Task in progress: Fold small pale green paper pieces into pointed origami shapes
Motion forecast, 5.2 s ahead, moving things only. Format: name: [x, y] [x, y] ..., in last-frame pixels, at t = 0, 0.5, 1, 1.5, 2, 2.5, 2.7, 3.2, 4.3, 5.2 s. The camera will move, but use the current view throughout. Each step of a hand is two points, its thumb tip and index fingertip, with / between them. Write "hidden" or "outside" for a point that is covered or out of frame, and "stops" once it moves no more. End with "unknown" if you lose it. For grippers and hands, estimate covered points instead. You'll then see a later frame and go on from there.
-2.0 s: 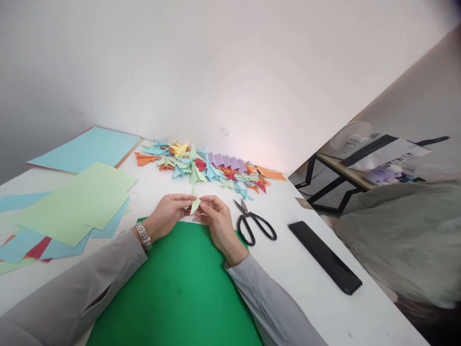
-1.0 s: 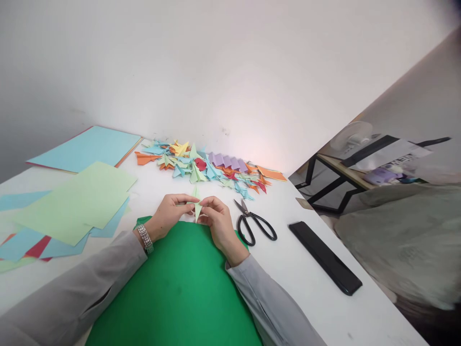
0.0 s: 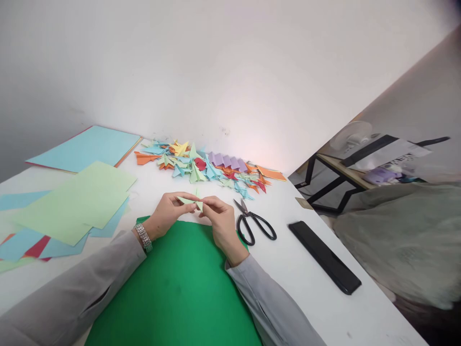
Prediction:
left hand: [198, 206]/[200, 200] [197, 202]/[196, 195] [196, 200]/[197, 194] [198, 201]/[197, 195] [196, 196]/[194, 190] [198, 202]/[195, 203] [200, 204]/[194, 204] [196, 196]/[194, 202] [199, 202]/[196, 203] [201, 206]/[192, 199]

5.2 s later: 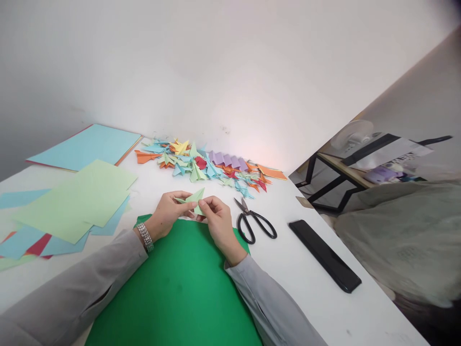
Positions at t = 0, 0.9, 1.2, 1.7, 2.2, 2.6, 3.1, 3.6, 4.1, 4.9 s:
left hand: [202, 205]/[193, 197] [202, 206]/[194, 197] [204, 212]/[197, 200] [203, 205]/[198, 205] [200, 201]/[193, 202] [201, 201]/[195, 204] [204, 212]/[197, 203] [204, 212]/[196, 200] [199, 201]/[192, 195] [194, 197]/[189, 197]
right hand: [200, 200]/[200, 207] [199, 199]/[201, 208] [200, 198]/[202, 210] [201, 197]/[200, 209] [200, 197]/[201, 214] [209, 192]/[202, 213] [199, 198]/[200, 217] [201, 197]/[199, 216] [199, 200]/[206, 215] [198, 201]/[203, 195]

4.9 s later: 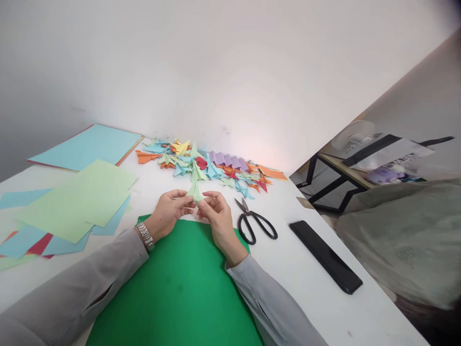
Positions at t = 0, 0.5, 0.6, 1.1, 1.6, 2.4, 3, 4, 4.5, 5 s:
left hand: [195, 197]/[190, 197] [198, 199]/[196, 187] [197, 199]/[193, 183] [200, 201]/[196, 186] [198, 201]/[190, 182] [198, 200]/[192, 202] [203, 203]/[194, 198] stops
right hand: [199, 201]/[204, 195] [200, 202]/[201, 197] [201, 201]/[201, 197] [202, 202]/[200, 201] [201, 197]/[200, 205] [194, 203]/[196, 208] [200, 200]/[201, 206] [198, 201]/[200, 208] [196, 203]/[196, 210] [193, 207]/[197, 213]

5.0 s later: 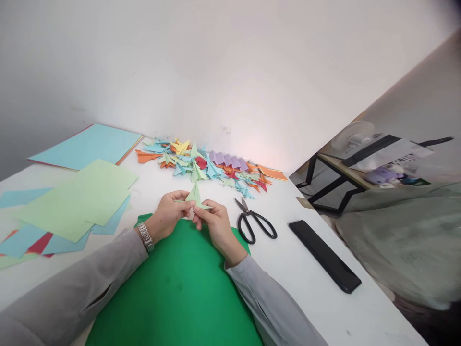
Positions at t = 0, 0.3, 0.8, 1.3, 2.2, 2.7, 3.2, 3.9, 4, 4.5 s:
pale green origami piece: [194, 196] [195, 196] [195, 197] [197, 199] [193, 205] [193, 205] [193, 204] [199, 199] [201, 198] [203, 198]
left hand: [200, 203]/[194, 199] [203, 201]/[195, 196] [200, 204]/[198, 202] [203, 204]/[197, 204] [203, 205]/[196, 208] [205, 206]/[198, 208] [203, 201]/[197, 206] [203, 208]/[198, 203] [202, 207]/[196, 201] [202, 212]/[196, 201]
right hand: [193, 206]/[197, 213] [193, 205]/[198, 213] [193, 208]/[194, 217] [194, 206]/[196, 217] [205, 195]/[200, 218] [197, 199]/[199, 221] [200, 197]/[200, 220] [197, 202]/[203, 201] [198, 200]/[205, 204] [201, 198]/[204, 203]

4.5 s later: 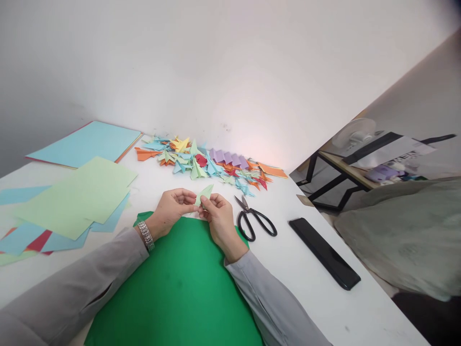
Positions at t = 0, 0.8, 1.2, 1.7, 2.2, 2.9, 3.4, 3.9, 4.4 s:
left hand: [202, 210]/[196, 198] [201, 196]/[199, 198] [199, 204]/[201, 192] [196, 208]/[203, 205] [199, 204]/[199, 203] [198, 205]/[194, 203] [198, 208]/[200, 203] [201, 208]/[197, 208] [199, 208]/[199, 212]

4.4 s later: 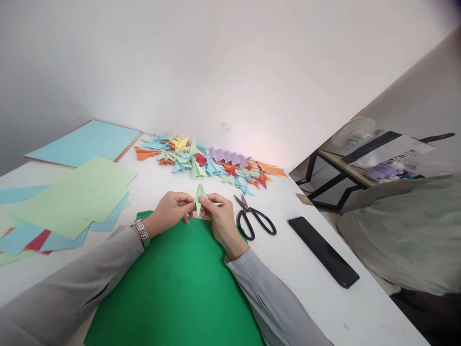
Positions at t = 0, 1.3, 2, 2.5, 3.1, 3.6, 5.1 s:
left hand: [198, 207]/[198, 211] [201, 205]/[198, 197] [197, 203]/[199, 199] [195, 204]/[197, 201] [196, 203]/[200, 201] [196, 201]/[201, 200] [201, 202]/[194, 196]
right hand: [200, 197]/[201, 203] [199, 198]/[201, 203] [197, 202]/[199, 201] [193, 205]/[193, 202] [194, 204]/[194, 200] [194, 204]/[194, 202] [199, 196]/[201, 204]

